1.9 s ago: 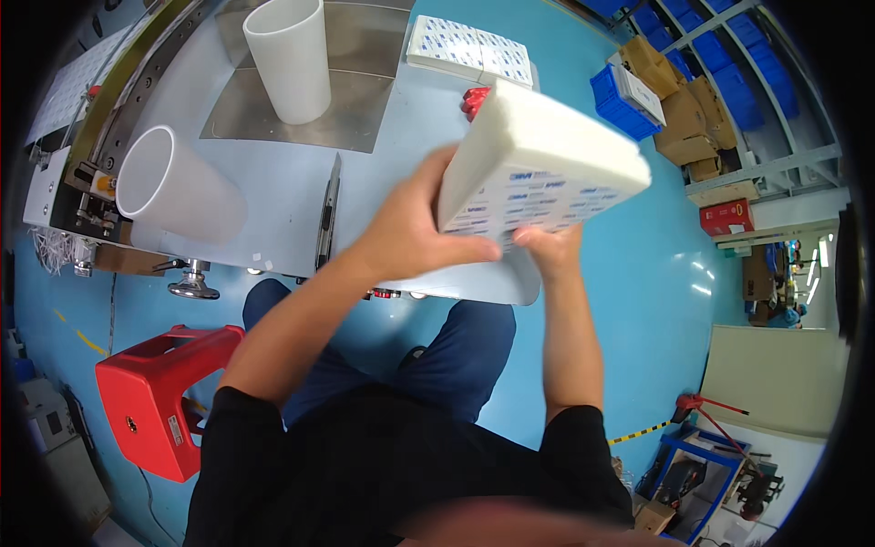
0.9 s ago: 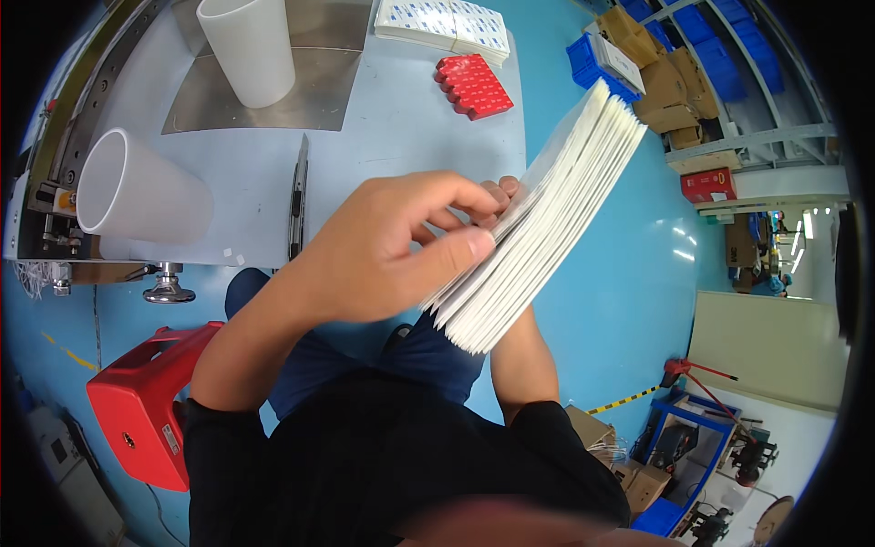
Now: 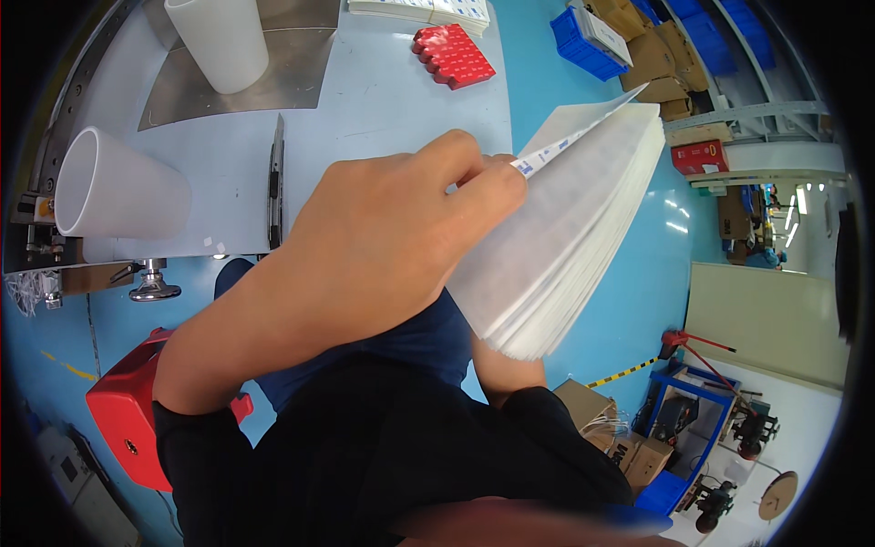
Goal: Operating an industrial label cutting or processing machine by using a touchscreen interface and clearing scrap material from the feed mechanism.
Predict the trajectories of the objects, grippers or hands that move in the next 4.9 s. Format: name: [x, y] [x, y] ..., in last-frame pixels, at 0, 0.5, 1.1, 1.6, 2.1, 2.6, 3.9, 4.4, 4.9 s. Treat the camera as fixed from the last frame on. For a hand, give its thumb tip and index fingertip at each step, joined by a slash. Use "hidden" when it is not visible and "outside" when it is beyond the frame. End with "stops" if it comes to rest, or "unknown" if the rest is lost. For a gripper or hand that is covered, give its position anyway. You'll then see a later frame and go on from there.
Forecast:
stack of white 3M adhesive sheets: [563, 230] [555, 232] [549, 227] [561, 259] [558, 264] [515, 218] [532, 262] [526, 266] [558, 204]
small white paper scrap: hidden hidden [496, 223] [489, 222] [483, 222] [477, 221] [461, 265] [421, 277] [159, 301]
left hand: [472, 242]/[491, 194] [488, 287]/[519, 207] [453, 252]/[459, 225] [455, 279]/[463, 252] [459, 288]/[474, 266] [409, 247]/[426, 216] [432, 282]/[445, 280] [396, 291]/[406, 285] [161, 329]/[145, 317]
right hand: [529, 176]/[508, 170] [530, 179]/[508, 170] [543, 180]/[525, 174] [558, 198]/[535, 188] [555, 197]/[534, 189] [539, 183]/[519, 173] [513, 196]/[506, 185] [514, 192]/[510, 189] [537, 188]/[534, 188]

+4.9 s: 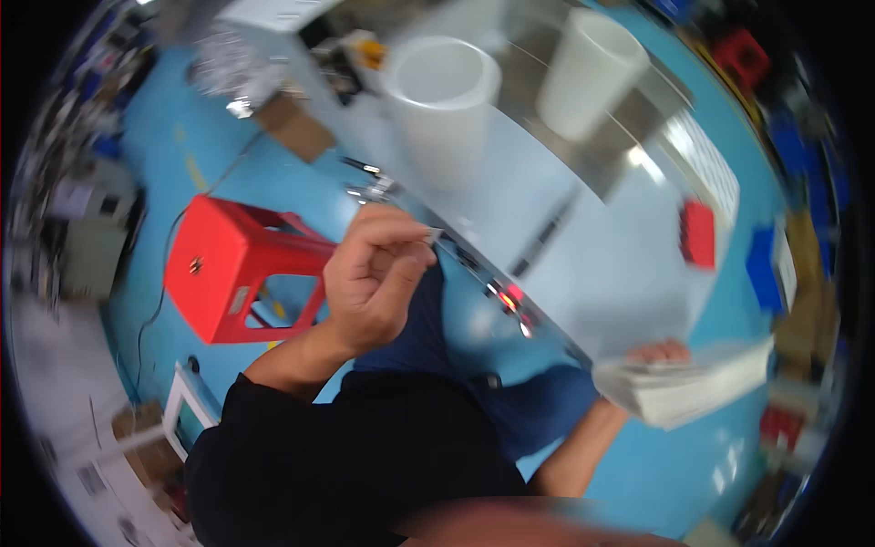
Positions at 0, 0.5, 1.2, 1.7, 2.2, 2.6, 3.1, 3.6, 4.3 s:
stack of white 3M adhesive sheets: [684, 383] [691, 353] [636, 309] [641, 314] [644, 308] [646, 307] [647, 314] outside outside
left hand: [407, 253]/[406, 233] [170, 76]/[163, 67] [598, 303]/[653, 268] [604, 306]/[621, 249] [606, 299]/[619, 242] [608, 303]/[612, 250] [626, 315]/[630, 262] outside/[624, 544] outside
right hand: [679, 362]/[678, 360] [698, 375]/[696, 346] [630, 342]/[668, 301] [645, 360]/[687, 329] [657, 364]/[704, 327] [660, 370]/[718, 326] [641, 352]/[669, 327] outside outside

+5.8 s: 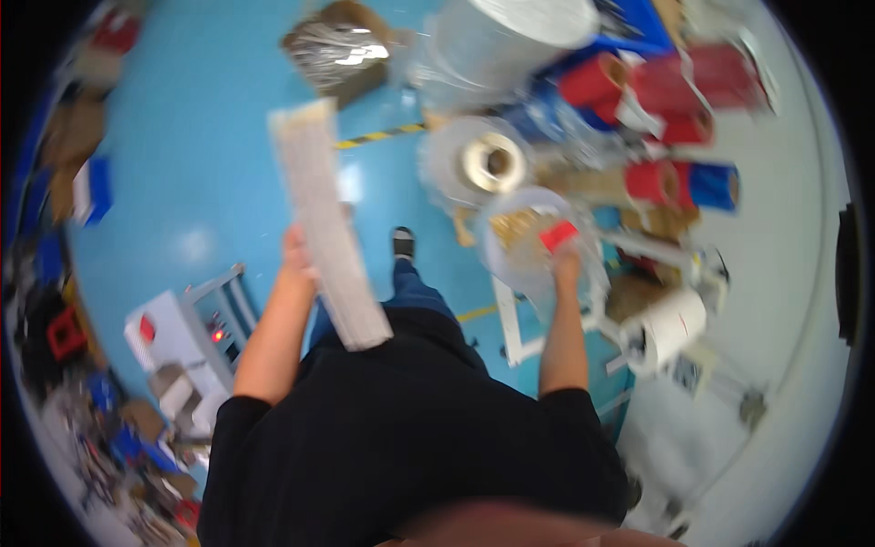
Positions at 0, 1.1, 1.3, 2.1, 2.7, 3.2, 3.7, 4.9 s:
stack of white 3M adhesive sheets: [328, 226] [253, 253] [183, 278] [114, 360] [117, 341] [136, 333] [139, 342] [144, 339]
left hand: [294, 227]/[341, 198] [230, 267]/[261, 218] [179, 291]/[190, 250] [117, 369]/[114, 349] [116, 344]/[124, 342] [136, 328]/[144, 325] [142, 349]/[150, 367] [144, 340]/[155, 337]
right hand: [558, 259]/[563, 256] [267, 227]/[266, 218] [184, 267]/[176, 254] [84, 332]/[89, 339] [100, 327]/[105, 335] [130, 332]/[136, 333] [133, 324]/[134, 324] [136, 334]/[143, 335]

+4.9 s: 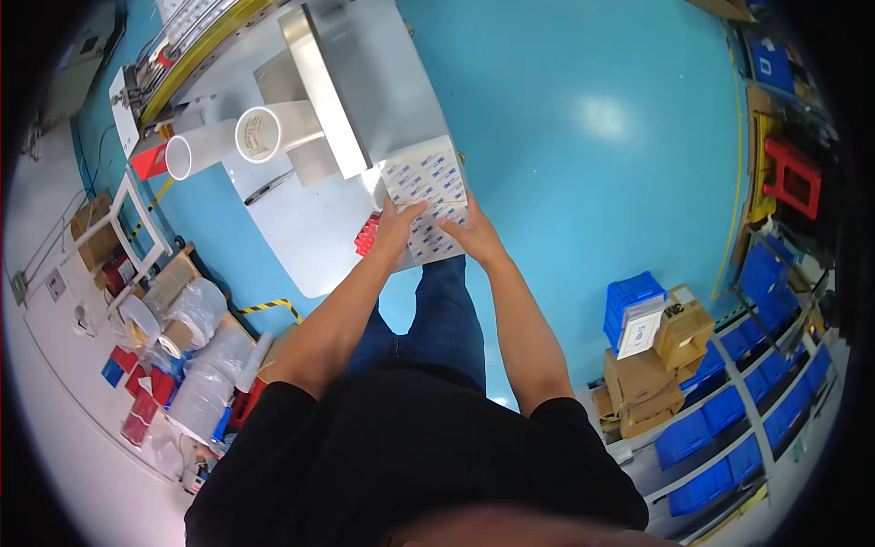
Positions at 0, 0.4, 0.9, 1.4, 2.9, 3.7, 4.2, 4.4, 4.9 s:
red plastic stool: [150, 157] [150, 157] [150, 157] [150, 157] [189, 58] [156, 38] stops
left hand: [420, 201]/[408, 188] [425, 183]/[404, 168] [254, 271]/[256, 264] [148, 221]/[151, 215] [195, 86]/[199, 88] unknown
right hand: [440, 222]/[457, 189] [441, 173]/[452, 146] [434, 256]/[461, 240] [128, 204]/[124, 189] [121, 107]/[121, 102] [123, 105]/[120, 102] [201, 141]/[211, 133] [200, 141]/[209, 133] [200, 106]/[213, 101]

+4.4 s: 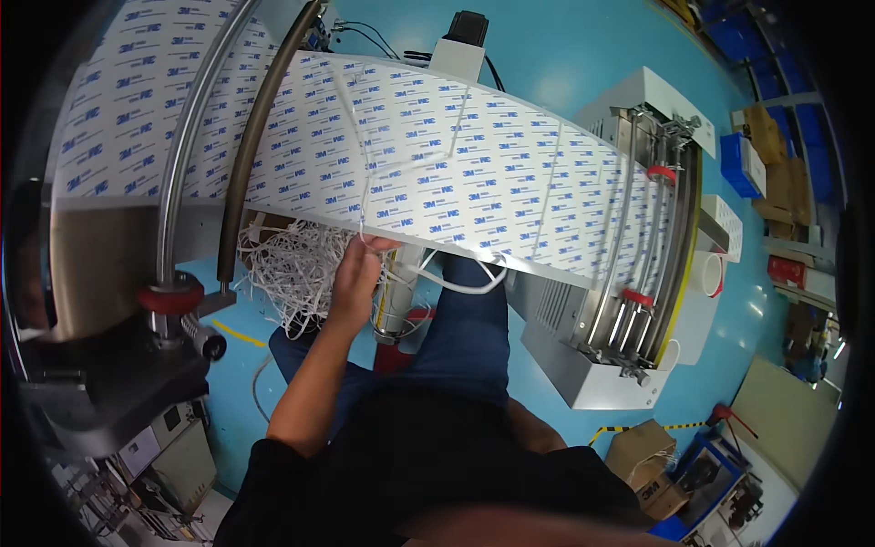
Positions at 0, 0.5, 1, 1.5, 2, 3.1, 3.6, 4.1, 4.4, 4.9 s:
long white waste trim strip: [437, 280] [423, 304] [385, 291] [388, 294] [423, 321] [439, 317] [466, 347] [414, 321] [406, 299] [384, 307]
left hand: [366, 252]/[374, 234] [330, 256]/[336, 258] [292, 284]/[294, 284] [277, 300]/[294, 299] [342, 229]/[366, 236] [290, 273]/[290, 266] [402, 252]/[415, 266] [308, 294]/[305, 297] [274, 317]/[276, 317] [267, 313]/[265, 305]
right hand: [498, 394]/[496, 381] [508, 362]/[511, 349] [458, 355]/[463, 334] [341, 288]/[336, 250] [397, 304]/[396, 264] [473, 400]/[471, 375] [480, 379]/[480, 356] [450, 337]/[448, 315] [418, 303]/[415, 282] [343, 282]/[331, 278]

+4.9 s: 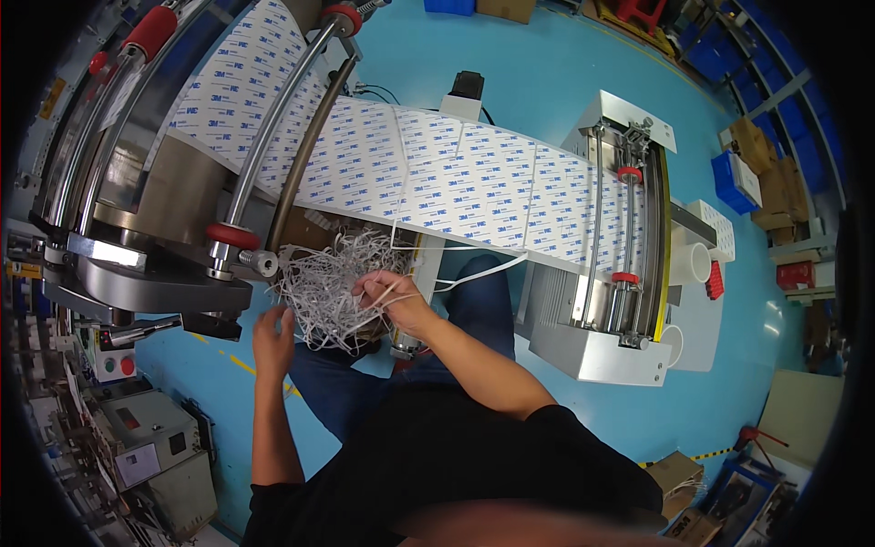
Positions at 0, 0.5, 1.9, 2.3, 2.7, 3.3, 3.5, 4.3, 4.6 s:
long white waste trim strip: [403, 290] [440, 293] [392, 266] [397, 255] [430, 270] [391, 282] [394, 300] [396, 274] [362, 267]
left hand: [296, 312]/[294, 308] [383, 231]/[396, 249] [332, 285]/[341, 287] [334, 286]/[344, 288] [308, 314]/[311, 318] [262, 334]/[268, 342] [259, 320]/[271, 325] [333, 255]/[341, 266] [279, 267]/[284, 274]
right hand: [368, 285]/[357, 283] [418, 289]/[412, 277] [441, 269]/[438, 261] [444, 265]/[443, 262] [428, 288]/[426, 282] [354, 280]/[347, 269] [362, 280]/[357, 278] [390, 294]/[387, 291] [373, 331]/[369, 323]

